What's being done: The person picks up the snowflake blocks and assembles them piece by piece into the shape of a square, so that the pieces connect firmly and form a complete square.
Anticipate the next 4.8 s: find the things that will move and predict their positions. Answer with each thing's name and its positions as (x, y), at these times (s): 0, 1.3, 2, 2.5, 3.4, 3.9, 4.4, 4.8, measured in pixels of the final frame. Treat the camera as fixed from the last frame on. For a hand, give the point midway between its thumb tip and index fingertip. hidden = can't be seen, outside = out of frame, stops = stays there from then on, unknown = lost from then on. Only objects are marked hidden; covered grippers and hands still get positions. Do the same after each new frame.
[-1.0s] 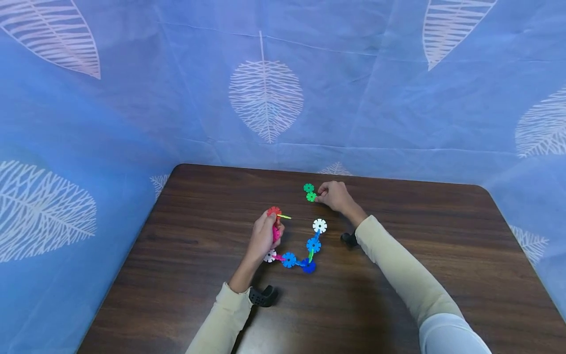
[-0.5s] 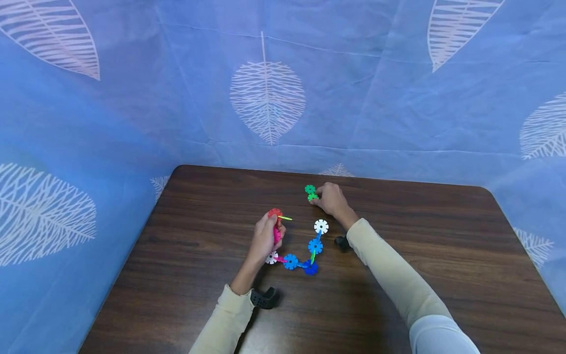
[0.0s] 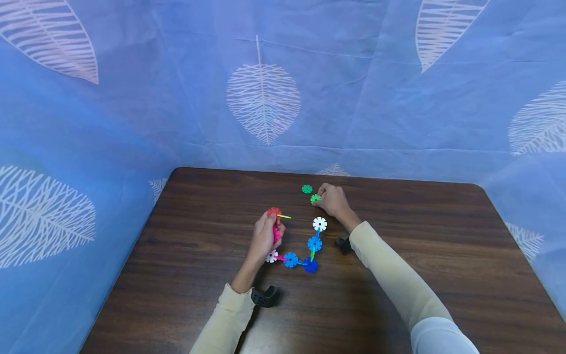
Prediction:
light green snowflake block: (316, 199) (308, 216) (303, 217) (306, 220) (301, 220) (297, 216) stops
left hand: (283, 219) (291, 217) (293, 217) (296, 220) (290, 212) stops
right hand: (323, 199) (316, 214) (310, 215) (312, 217) (321, 194) (316, 187) (313, 189) (320, 192)

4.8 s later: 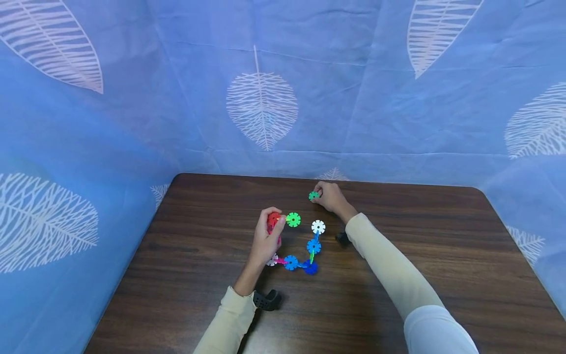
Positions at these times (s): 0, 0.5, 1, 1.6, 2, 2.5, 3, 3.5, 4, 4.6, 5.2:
multicolored snowflake block assembly: (294, 248) (299, 249) (299, 249) (301, 250) (302, 250) (305, 251) (306, 245) (307, 246) (306, 247) (307, 247) (305, 241)
light green snowflake block: (293, 219) (296, 220) (296, 219) (298, 221) (301, 222) (303, 223) (301, 217) (302, 218) (303, 220) (305, 220) (302, 214)
dark green snowflake block: (314, 196) (328, 202) (319, 220) (313, 225) (315, 227) (317, 227) (315, 219) (316, 222) (317, 223) (318, 223) (316, 217)
left hand: (289, 215) (292, 216) (293, 215) (294, 215) (296, 216) (300, 217) (296, 212) (296, 214) (298, 216) (299, 215) (298, 211)
right hand: (319, 197) (335, 198) (326, 218) (319, 224) (319, 226) (320, 226) (343, 219) (339, 224) (336, 223) (335, 222) (331, 216)

